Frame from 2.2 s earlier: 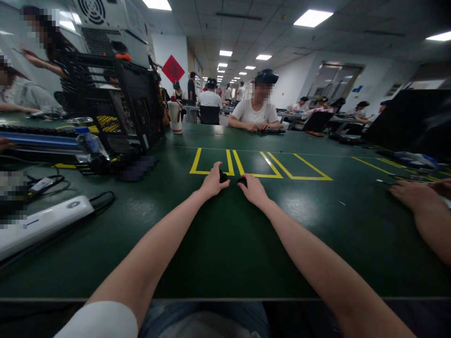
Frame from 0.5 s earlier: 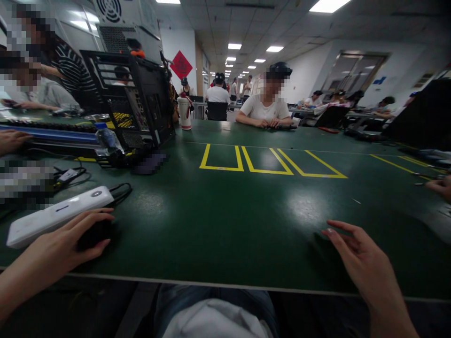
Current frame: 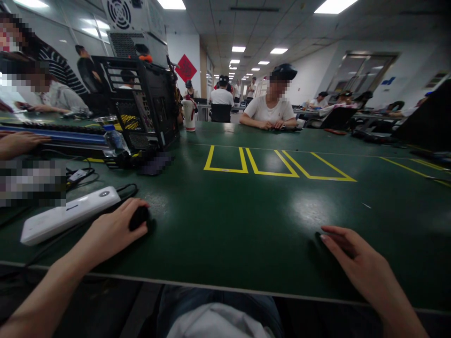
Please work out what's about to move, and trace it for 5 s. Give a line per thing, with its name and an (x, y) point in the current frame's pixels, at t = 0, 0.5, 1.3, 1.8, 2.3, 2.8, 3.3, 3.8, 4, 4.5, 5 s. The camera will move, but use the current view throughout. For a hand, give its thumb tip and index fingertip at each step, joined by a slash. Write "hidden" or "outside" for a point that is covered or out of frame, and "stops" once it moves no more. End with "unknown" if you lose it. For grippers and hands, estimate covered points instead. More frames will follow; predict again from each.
black cylindrical body: (139, 218) (229, 177) (233, 172) (233, 181) stops
left hand: (145, 219)/(148, 208) (233, 185)/(231, 174) (239, 181)/(239, 165) (236, 192)/(240, 171) stops
right hand: (322, 239)/(321, 229) (238, 179)/(238, 176) (239, 176)/(238, 171) (239, 184)/(238, 175) (239, 183)/(239, 175) (239, 182)/(239, 177) (237, 184)/(239, 176) (237, 185)/(238, 175) (238, 182)/(239, 176) (237, 184)/(238, 176) (237, 186)/(237, 176)

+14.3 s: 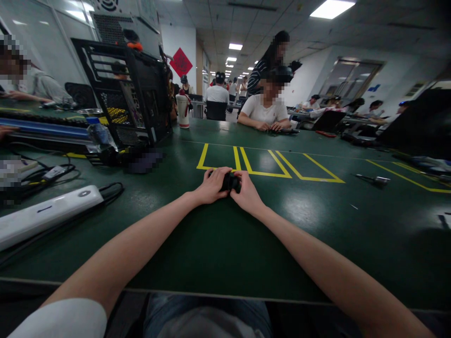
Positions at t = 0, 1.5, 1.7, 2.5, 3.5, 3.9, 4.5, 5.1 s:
black cylindrical body: (227, 182) (229, 302) outside (51, 246) (151, 200) (224, 178) (224, 181) (225, 182)
black round cap: (236, 184) (241, 293) hidden hidden hidden (228, 176) stops
left hand: (227, 191)/(233, 171) (229, 332)/(258, 307) outside (70, 245)/(77, 225) (159, 208)/(161, 193) (227, 187)/(229, 169) (227, 191)/(233, 170) (226, 191)/(231, 172)
right hand: (235, 190)/(234, 175) outside/(232, 276) unknown

